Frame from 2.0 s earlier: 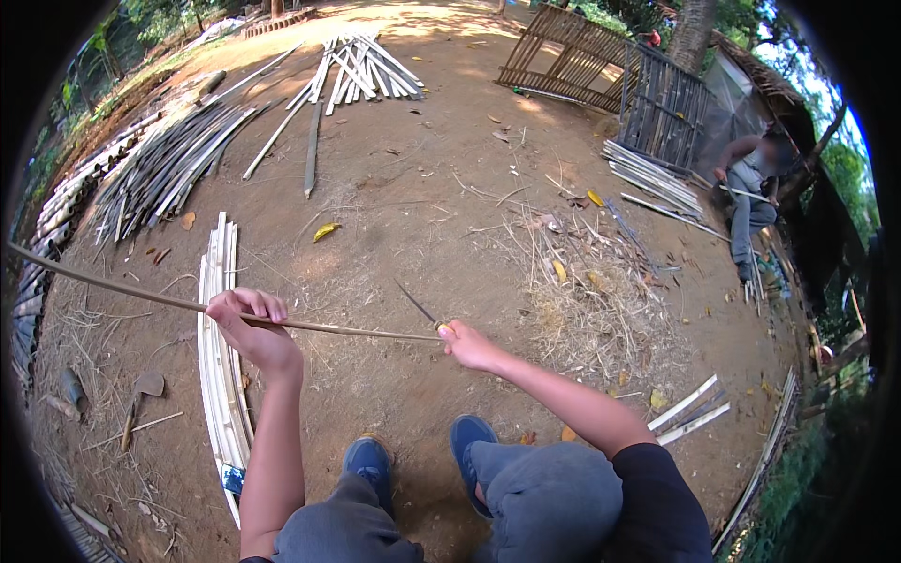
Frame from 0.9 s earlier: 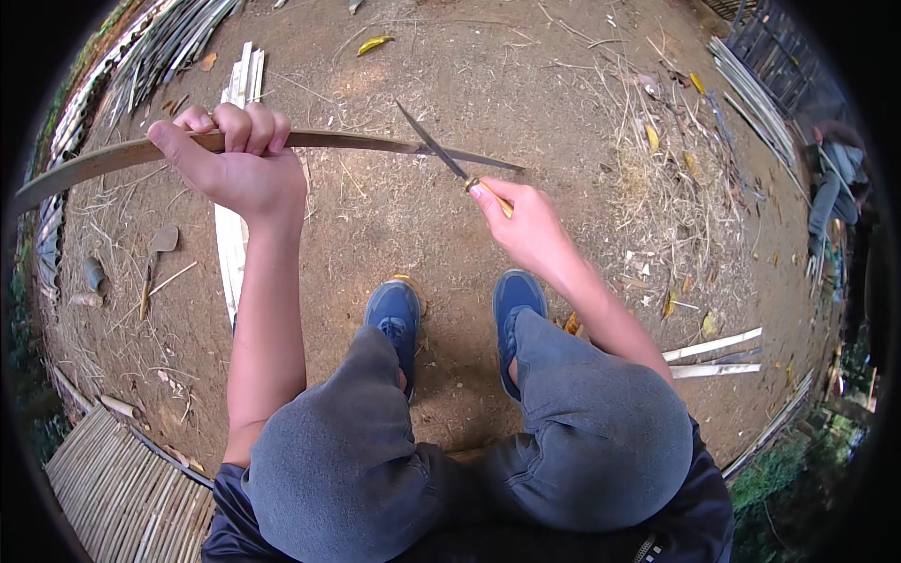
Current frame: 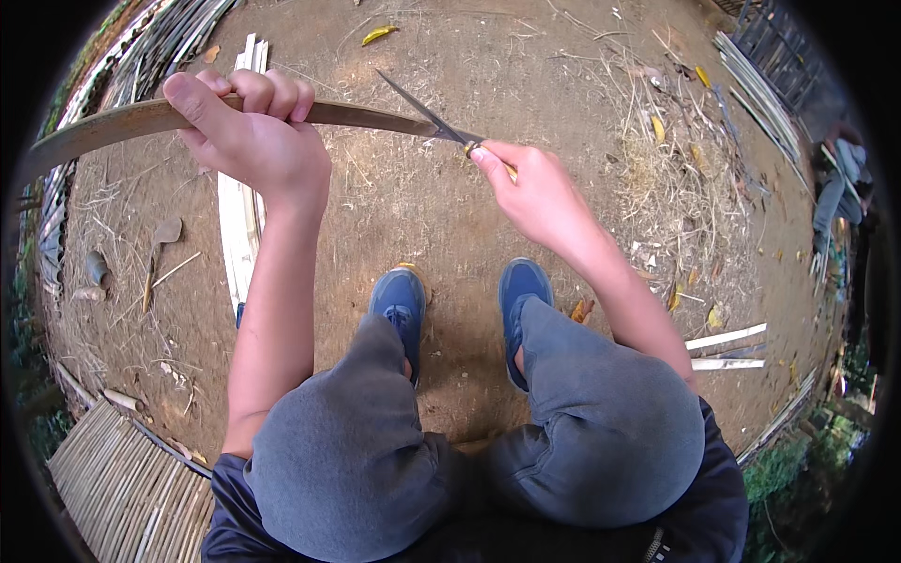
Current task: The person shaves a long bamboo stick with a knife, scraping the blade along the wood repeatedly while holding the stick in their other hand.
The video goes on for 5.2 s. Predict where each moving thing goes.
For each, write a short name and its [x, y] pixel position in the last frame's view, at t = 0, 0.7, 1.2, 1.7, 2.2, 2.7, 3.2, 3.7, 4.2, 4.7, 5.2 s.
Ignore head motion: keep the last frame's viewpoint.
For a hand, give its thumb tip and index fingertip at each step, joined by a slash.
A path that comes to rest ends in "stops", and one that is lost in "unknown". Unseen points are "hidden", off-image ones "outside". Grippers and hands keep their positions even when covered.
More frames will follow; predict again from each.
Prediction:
long bamboo strip: [315, 113] [298, 118] [292, 111] [296, 120] [297, 122] [308, 109] [313, 110] [325, 108] [318, 114] [323, 115] [313, 119]
knife with yellow handle: [453, 134] [461, 167] [439, 145] [445, 141] [464, 136] [468, 137] [496, 153] [509, 160] [505, 156] [505, 158] [489, 159]
left hand: [170, 80]/[230, 78] [171, 104]/[202, 109] [165, 106]/[204, 103] [167, 109]/[189, 108] [153, 108]/[200, 111] [194, 54]/[220, 97] [194, 56]/[221, 99] [193, 52]/[222, 94] [181, 73]/[212, 103] [182, 72]/[212, 108] [174, 85]/[203, 114]
right hand: [491, 156]/[494, 166] [481, 178]/[485, 193] [455, 157]/[457, 161] [457, 158]/[458, 170] [471, 148]/[475, 165] [482, 157]/[484, 175] [501, 170]/[502, 183] [513, 180]/[514, 189] [504, 175]/[507, 179] [505, 174]/[506, 184] [495, 179]/[499, 185]

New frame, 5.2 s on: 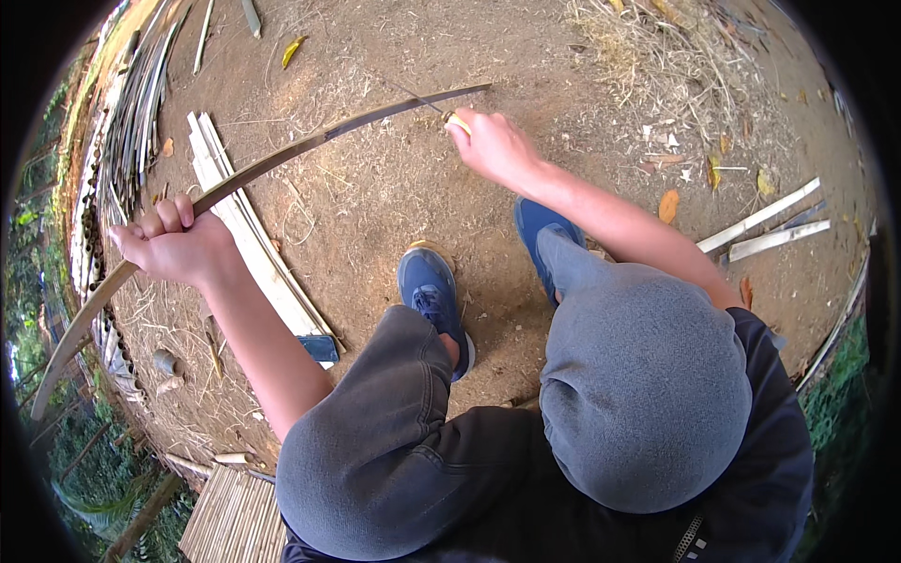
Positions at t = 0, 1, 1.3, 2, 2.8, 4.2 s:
long bamboo strip: [235, 182] [241, 176] [242, 180] [227, 182] [164, 205] [165, 219]
knife with yellow handle: [439, 111] [498, 100] [482, 99] [445, 109] [484, 59] [296, 121]
left hand: [115, 234]/[147, 239] [122, 226]/[144, 229] [122, 231]/[147, 235] [118, 226]/[145, 236] [129, 237]/[164, 176] [91, 352]/[121, 283]
right hand: [453, 127]/[465, 130] [502, 111]/[510, 115] [491, 113]/[501, 116] [463, 122]/[469, 122] [497, 74]/[491, 82] [332, 124]/[359, 129]

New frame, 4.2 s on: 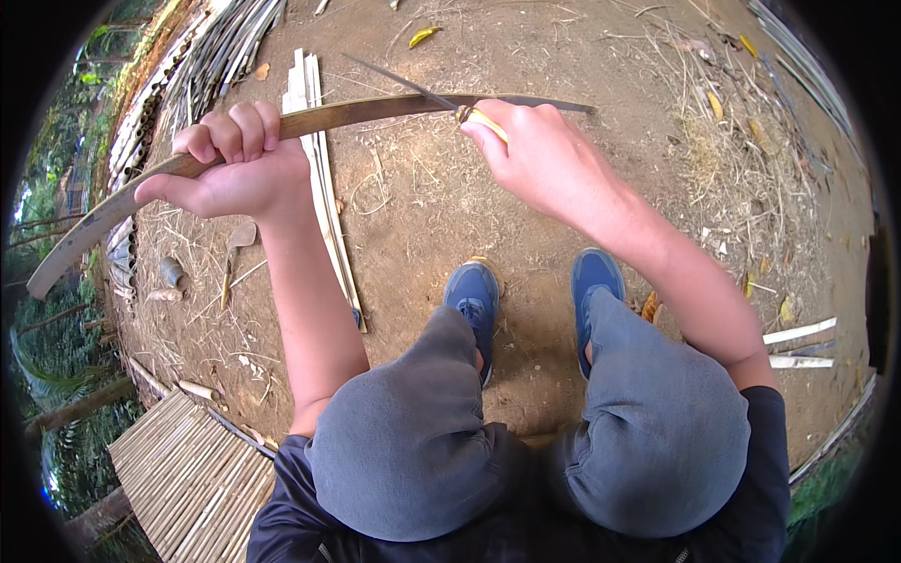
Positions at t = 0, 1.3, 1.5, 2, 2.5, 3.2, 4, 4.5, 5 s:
long bamboo strip: [291, 125] [317, 124] [319, 123] [333, 116] [336, 119] [339, 119] [352, 105] [356, 104] [356, 91]
knife with yellow handle: [448, 104] [507, 116] [522, 110] [556, 112] [569, 120] [528, 116] [531, 108] [599, 118] [600, 133]
left hand: [138, 216]/[211, 162] [138, 219]/[208, 162] [139, 219]/[211, 164] [130, 215]/[207, 159] [146, 205]/[209, 162] [134, 222]/[201, 173] [173, 156]/[228, 136] [175, 160]/[230, 130] [175, 170]/[235, 115]
right hand: [483, 123]/[495, 137] [521, 135]/[532, 143] [534, 126]/[545, 135] [560, 126]/[569, 135] [573, 132]/[579, 146] [542, 138]/[547, 142] [546, 122]/[549, 125] [607, 130]/[604, 146] [606, 138]/[606, 145]

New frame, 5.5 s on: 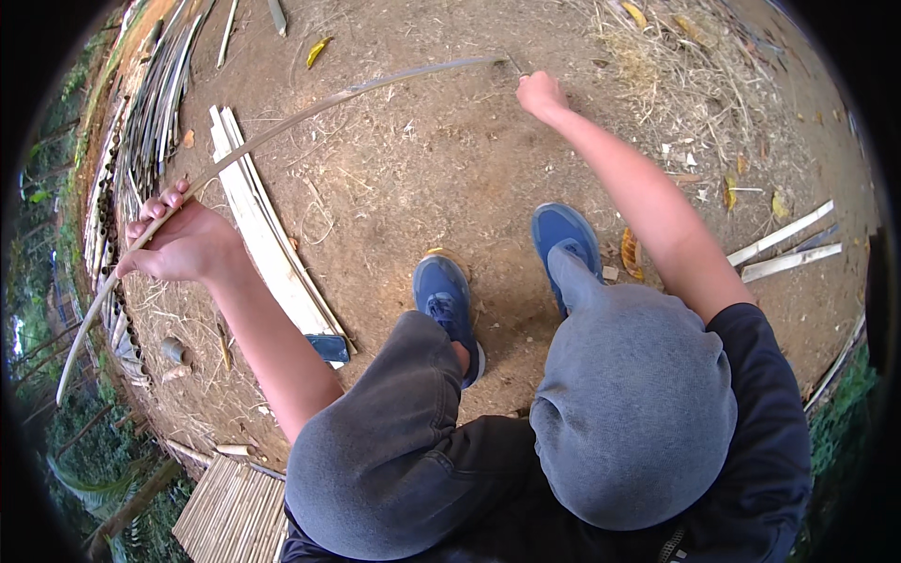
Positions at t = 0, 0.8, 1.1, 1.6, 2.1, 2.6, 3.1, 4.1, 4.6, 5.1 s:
long bamboo strip: [244, 149] [237, 172] [236, 177] [239, 175] [247, 174] [227, 182] [259, 181] stops
knife with yellow handle: [521, 75] [427, 81] [451, 74] [420, 86] [433, 75] [451, 109] [426, 110] [454, 99] [470, 94] [452, 93]
left hand: [120, 290]/[146, 228] [121, 274]/[159, 234] [115, 285]/[158, 245] [124, 264]/[167, 249] [134, 241]/[173, 241] [112, 240]/[152, 244] [156, 218]/[200, 233] [154, 214]/[197, 236] [153, 209]/[192, 233] [159, 205]/[198, 229]
right hand: [523, 81]/[530, 86] [437, 92]/[444, 109] [457, 85]/[464, 95] [437, 100]/[449, 112] [453, 90]/[464, 97] [475, 118]/[489, 131] [458, 123]/[476, 140] [476, 116]/[491, 120] [481, 105]/[495, 118] [462, 110]/[479, 124]

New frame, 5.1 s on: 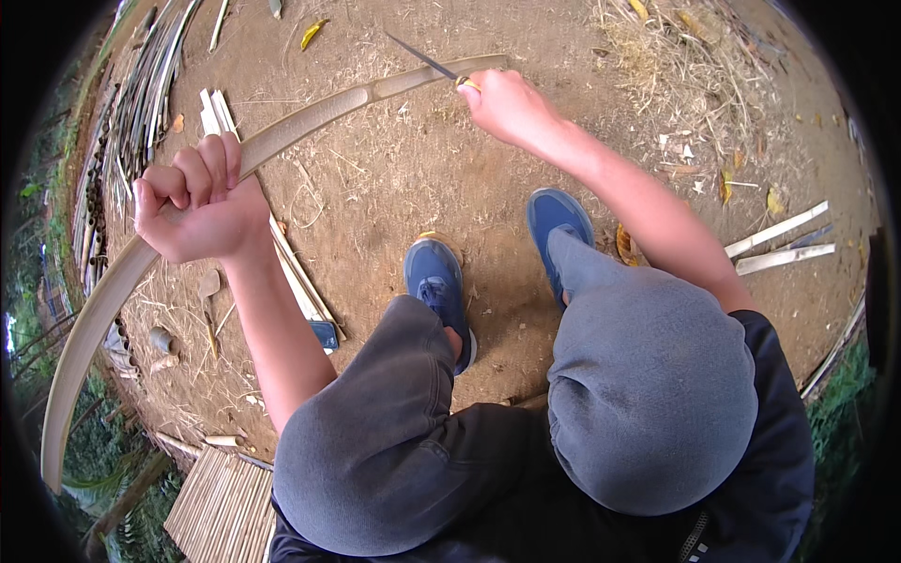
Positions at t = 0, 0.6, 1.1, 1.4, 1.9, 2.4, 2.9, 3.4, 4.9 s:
knife with yellow handle: [449, 73] [453, 74] [469, 70] [471, 71] [461, 72] [481, 67] [493, 67] [492, 67] [543, 48]
right hand: [460, 89]/[476, 104] [462, 92]/[475, 104] [468, 79]/[477, 84] [480, 82]/[491, 88] [480, 90]/[491, 93] [490, 74]/[502, 85] [502, 77]/[512, 85] [509, 82]/[512, 85] [552, 58]/[564, 60]

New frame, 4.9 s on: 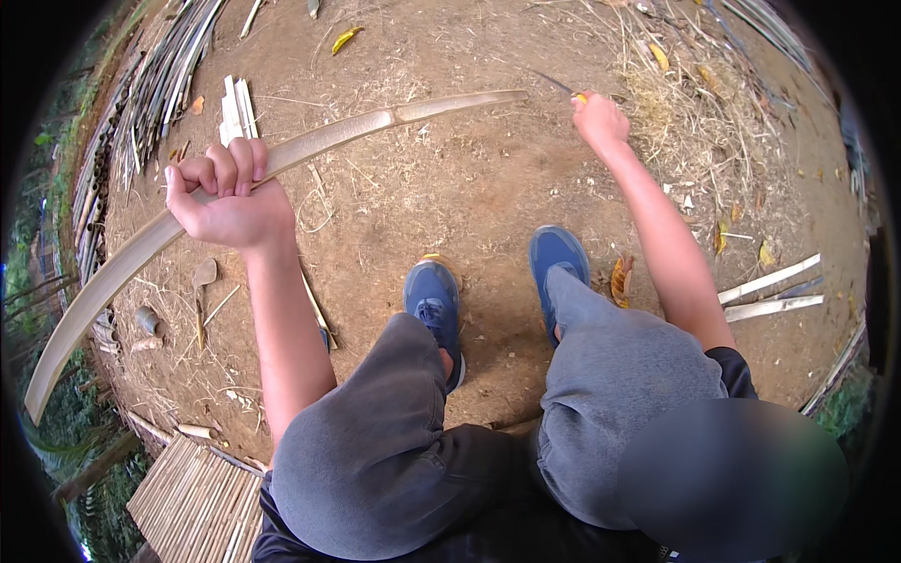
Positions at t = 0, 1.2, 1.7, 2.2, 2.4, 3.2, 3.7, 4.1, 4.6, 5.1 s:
long bamboo strip: [275, 159] [214, 191] [260, 171] [298, 123] [303, 108] [271, 144] [276, 148] [303, 157] [320, 154] [317, 151]
knife with yellow handle: [567, 90] [514, 87] [455, 70] [560, 81] [581, 81] [544, 54] [531, 57] [545, 76] [520, 108] [512, 113]
left hand: [176, 173]/[210, 195] [154, 184]/[214, 189] [155, 195]/[198, 192] [229, 125]/[242, 116] [262, 108]/[256, 100] [156, 190]/[188, 171] [154, 194]/[205, 177] [185, 173]/[235, 194] [204, 167]/[242, 198] [200, 160]/[237, 196]
right hand: [574, 102]/[585, 105] [506, 105]/[513, 125] [458, 129]/[469, 95] [541, 142]/[550, 111] [559, 138]/[569, 112] [510, 112]/[529, 83] [486, 101]/[514, 82] [523, 107]/[543, 115] [532, 122]/[534, 135] [520, 135]/[523, 129]

